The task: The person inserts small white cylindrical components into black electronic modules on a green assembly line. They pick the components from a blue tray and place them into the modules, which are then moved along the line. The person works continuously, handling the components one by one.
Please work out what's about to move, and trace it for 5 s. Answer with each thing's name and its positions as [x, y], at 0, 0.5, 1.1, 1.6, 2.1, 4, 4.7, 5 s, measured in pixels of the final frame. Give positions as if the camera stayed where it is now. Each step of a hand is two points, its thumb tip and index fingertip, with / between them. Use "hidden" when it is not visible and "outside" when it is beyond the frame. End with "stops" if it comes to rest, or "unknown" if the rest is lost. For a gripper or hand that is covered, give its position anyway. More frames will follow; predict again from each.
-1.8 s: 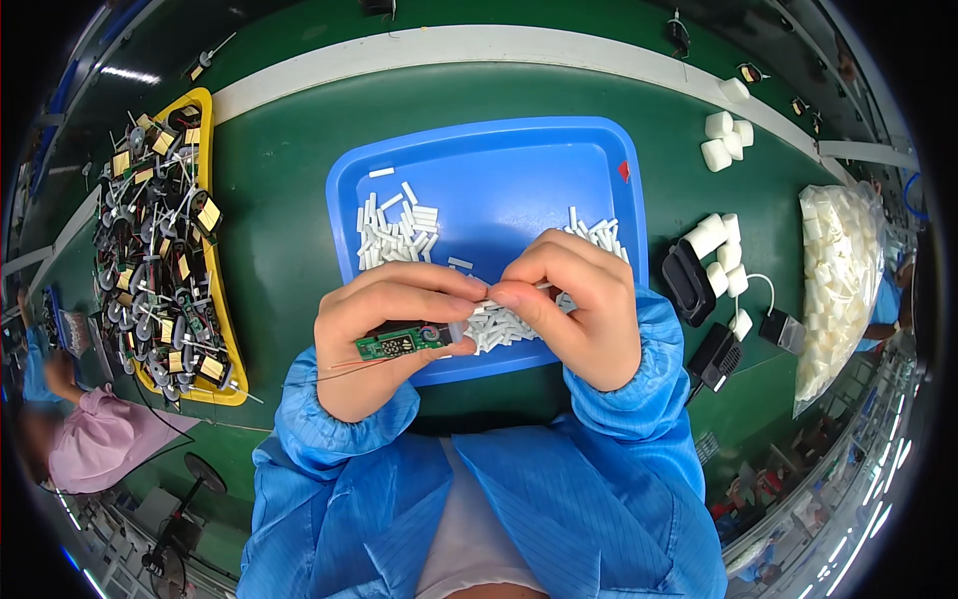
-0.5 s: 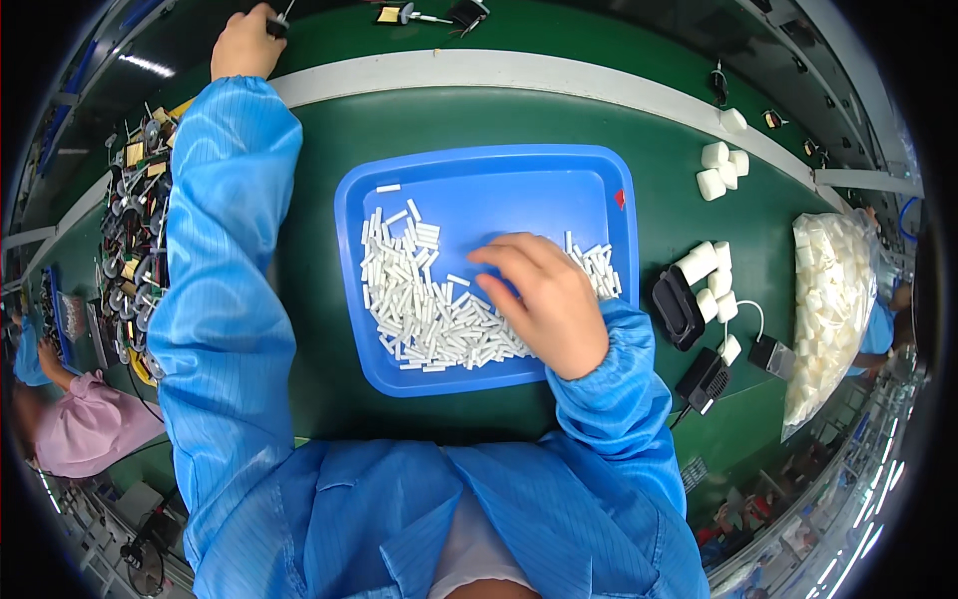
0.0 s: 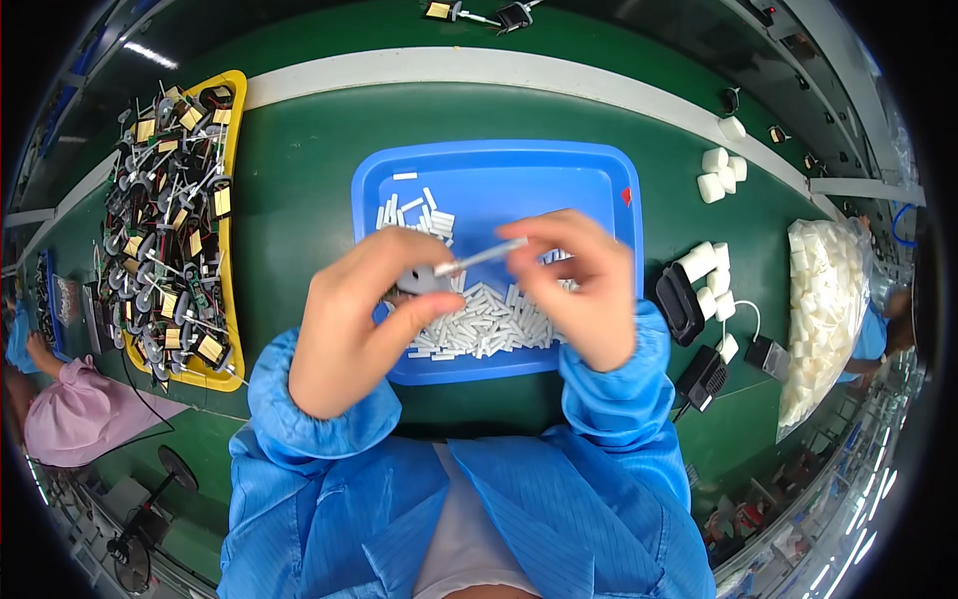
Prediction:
black electronic module: [419, 280] [440, 308] [494, 297] [399, 8] [394, 35] stops
black electronic module: hidden hidden hidden hidden hidden [230, 327] [77, 326] [78, 315]
small white tube: hidden [571, 278] [517, 290] hidden hidden hidden hidden hidden
left hand: [452, 300]/[437, 258] [465, 333]/[457, 288] [501, 310]/[501, 272] [409, 15]/[397, 4] [154, 192]/[150, 157] [279, 326]/[160, 264] [79, 309]/[61, 342] [81, 308]/[62, 336]
right hand: [516, 265]/[510, 236] [567, 289]/[567, 258] [524, 281]/[530, 267] [552, 236]/[546, 219] [532, 258]/[527, 244] [515, 262]/[506, 227] [525, 249]/[516, 234] [496, 257]/[488, 247]

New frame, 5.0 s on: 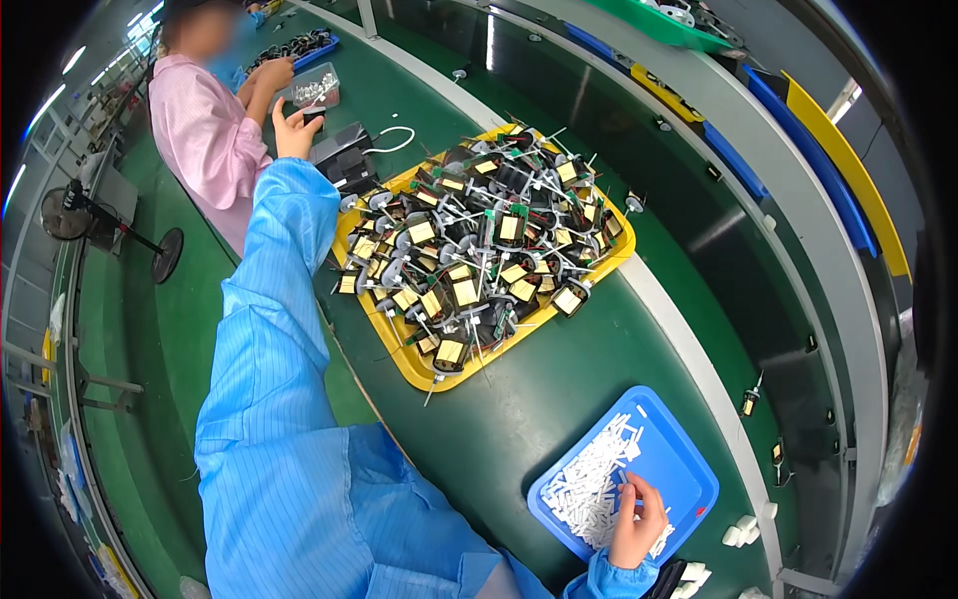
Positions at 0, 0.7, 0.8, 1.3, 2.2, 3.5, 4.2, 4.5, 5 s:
black electronic module: [310, 117] [327, 108] [327, 104] [338, 99] hidden hidden hidden hidden hidden
black electronic module: [635, 202] [635, 202] [635, 202] [635, 202] [635, 202] [762, 377] [619, 472] [626, 471] [635, 478]
small white tube: hidden hidden hidden hidden hidden hidden [635, 463] [670, 489] [643, 485]
left hand: [320, 119]/[281, 100] [333, 109]/[291, 98] [332, 107]/[291, 92] [331, 102]/[302, 82] [678, 294]/[688, 271] [715, 335]/[728, 310] [600, 477]/[608, 459] [607, 490]/[625, 470] [614, 497]/[635, 474]
right hand: [632, 488]/[630, 478] [620, 484]/[619, 475] [620, 486]/[619, 476] [628, 507]/[629, 496] [622, 510]/[626, 499] [623, 449]/[626, 445] [632, 474]/[638, 459] [672, 495]/[680, 481] [650, 490]/[656, 483]

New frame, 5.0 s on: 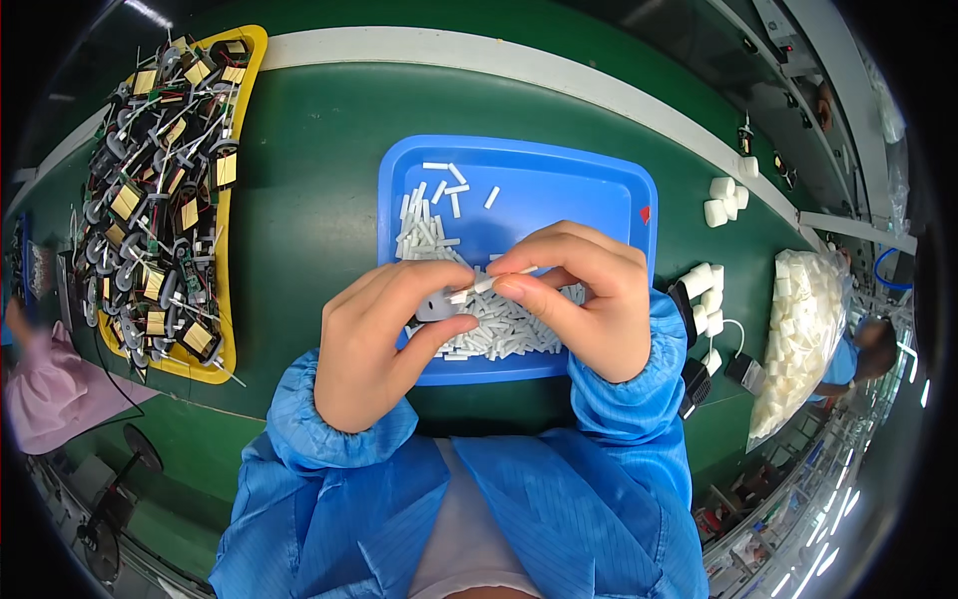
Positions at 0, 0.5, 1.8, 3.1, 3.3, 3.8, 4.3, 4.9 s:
black electronic module: [436, 305] [494, 280] [700, 89] stops
black electronic module: hidden hidden [242, 187] [519, 292] [531, 283] [559, 261] [504, 49] [593, 25]
black electronic module: hidden hidden hidden outside outside outside outside [376, 11]
small white tube: [485, 285] [530, 279] hidden hidden hidden hidden hidden hidden
small white tube: hidden hidden [500, 254] [533, 284] [545, 278] [576, 262] [544, 46] hidden
left hand: [469, 322]/[459, 278] [517, 299]/[509, 250] [266, 184]/[238, 162] [489, 297]/[512, 254] [504, 289]/[532, 249] [488, 273]/[534, 237] [494, 68]/[500, 39] [351, 22]/outside
right hand: [505, 282]/[505, 264] [554, 268]/[573, 227] [513, 255]/[508, 247] [534, 283]/[559, 277] [537, 278]/[563, 265] [571, 251]/[570, 246] [618, 228]/[629, 191] [515, 224]/[494, 196]

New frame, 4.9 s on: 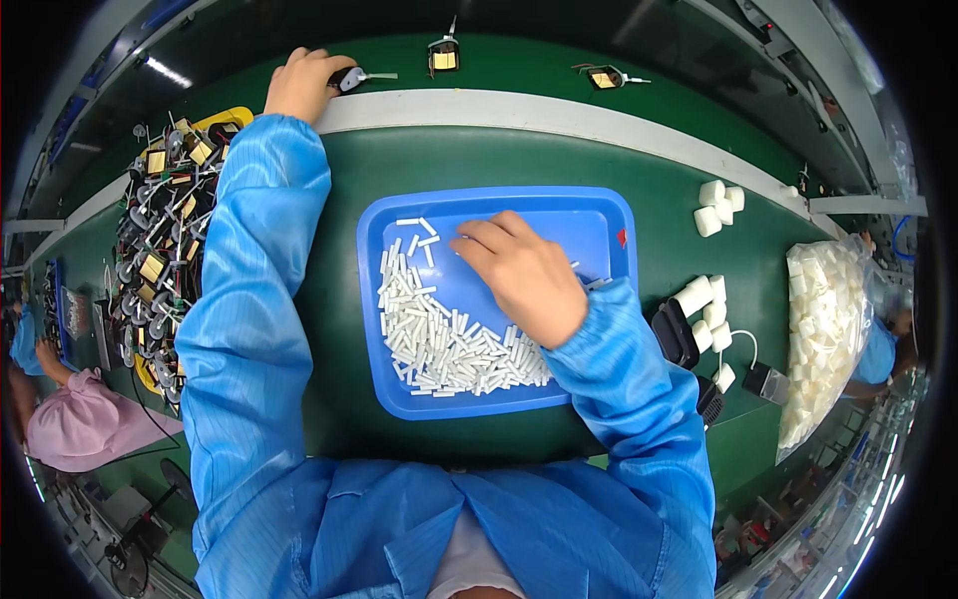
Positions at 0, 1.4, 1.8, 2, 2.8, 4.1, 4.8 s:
black electronic module: [344, 78] [459, 348] [457, 168] [382, 51] [539, 56] stops
black electronic module: hidden hidden hidden hidden [169, 268] [430, 364] [448, 365]
small white tube: hidden [506, 335] [508, 165] [415, 47] hidden hidden hidden
small white tube: hidden hidden hidden hidden hidden [532, 309] [484, 348]
left hand: [329, 88]/[349, 60] [479, 368]/[467, 320] [475, 183]/[464, 142] [416, 61]/[395, 46] [187, 260]/[171, 238] [448, 362]/[451, 335] [436, 369]/[450, 327]
right hand: [489, 267]/[464, 243] [512, 330]/[523, 319] [562, 264]/[585, 211] [561, 271]/[561, 242] [526, 308]/[518, 295] [532, 322]/[531, 287] [489, 349]/[494, 337]

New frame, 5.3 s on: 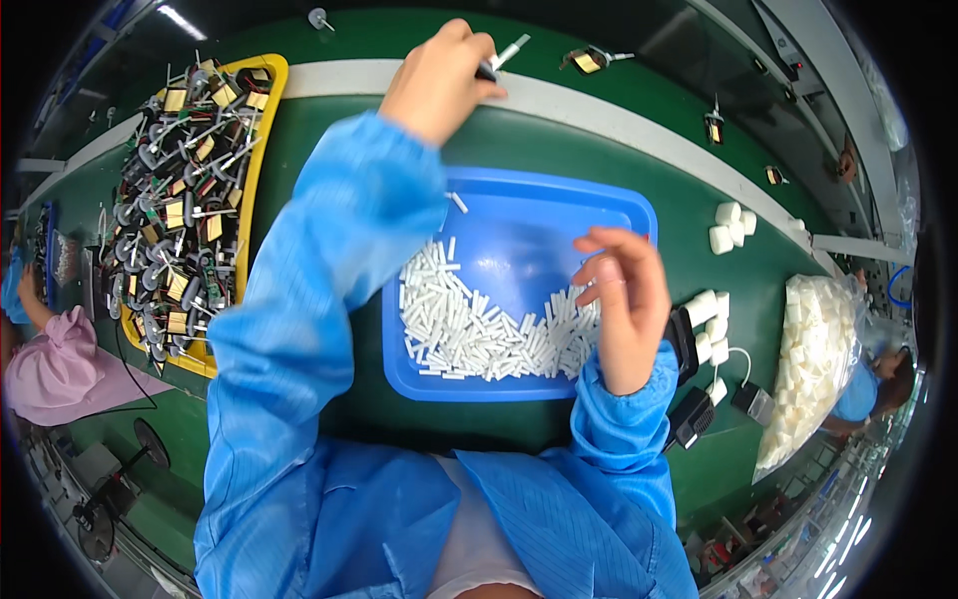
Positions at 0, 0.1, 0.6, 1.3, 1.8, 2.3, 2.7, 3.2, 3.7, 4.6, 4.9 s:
black electronic module: [484, 69] [474, 29] [762, 155] stops
black electronic module: [317, 18] [317, 18] [323, 59] [383, 299] [405, 335] [434, 347] [448, 23] [701, 103] stops
black electronic module: hidden hidden hidden hidden hidden hidden hidden hidden [295, 22] [395, 313] [397, 309]
small white tube: [506, 54] [486, 24] hidden hidden hidden hidden hidden hidden hidden hidden hidden
small white tube: hidden hidden hidden [475, 218] [581, 318] [523, 321] [463, 44] hidden hidden hidden hidden
small white tube: hidden hidden hidden hidden hidden hidden hidden hidden hidden [509, 285] [551, 306]
left hand: [489, 91]/[483, 63] [478, 54]/[471, 29] [352, 24]/[350, 16] [435, 304]/[390, 232] [467, 378]/[452, 315] [496, 355]/[515, 315] [448, 32]/[406, 8] [244, 86]/[269, 45] [302, 27]/[292, 2] [438, 325]/[428, 267] [400, 308]/[421, 273]
right hand: [589, 264]/[591, 236] [565, 269]/[562, 254] [536, 282]/[533, 270] [491, 232]/[482, 201] [579, 332]/[585, 301] [526, 324]/[533, 303] [570, 269]/[572, 232] [559, 284]/[555, 271] [543, 296]/[541, 285] [513, 296]/[516, 285] [561, 312]/[559, 289]

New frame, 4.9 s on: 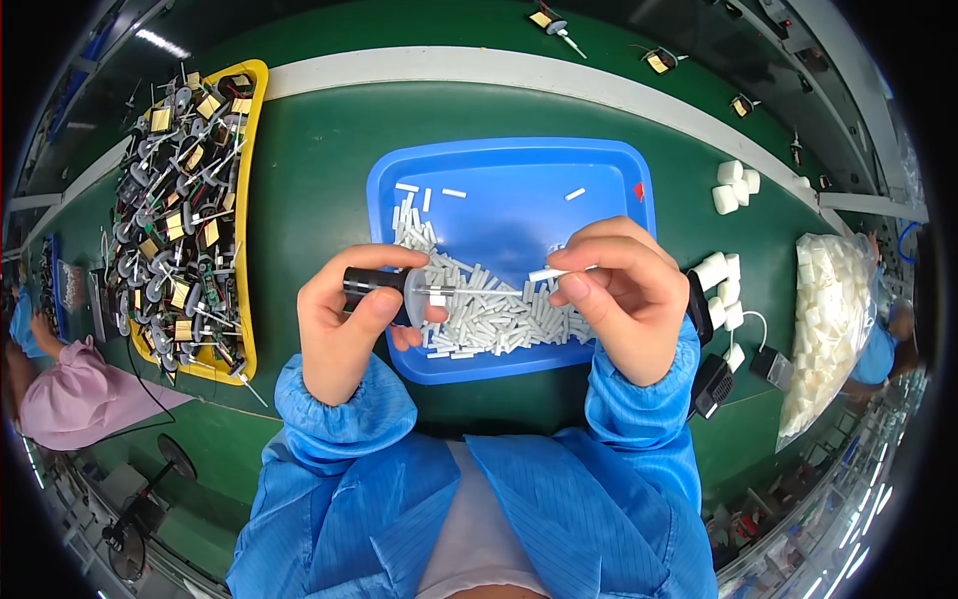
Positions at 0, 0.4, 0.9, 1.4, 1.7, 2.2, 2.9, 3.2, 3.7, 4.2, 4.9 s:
black electronic module: [389, 292] [398, 286] [397, 293] [422, 316] [448, 337] [501, 329] [570, 263] [448, 11] [411, 13] stops
black electronic module: hidden hidden hidden hidden hidden [248, 50] [248, 50] [248, 50] [287, 22] outside [425, 271]
small white tube: [546, 274] [512, 283] [536, 292] [500, 311] [500, 320] [552, 309] [504, 76] [489, 28] hidden hidden hidden
left hand: [384, 289]/[411, 254] [395, 265]/[407, 233] [379, 248]/[413, 246] [419, 277]/[444, 275] [448, 301]/[472, 294] [517, 347]/[519, 279] [568, 295]/[570, 238] [467, 32]/[450, 15] [316, 30]/[313, 15] outside [440, 265]/[437, 188]
right hand: [559, 280]/[553, 254] [536, 288]/[528, 270] [555, 301]/[556, 284] [517, 317]/[519, 302] [514, 321]/[521, 307] [559, 302]/[566, 302] [598, 263]/[597, 248] [629, 240]/[630, 218] [601, 247]/[592, 241] [558, 261]/[553, 249] [494, 287]/[497, 274]

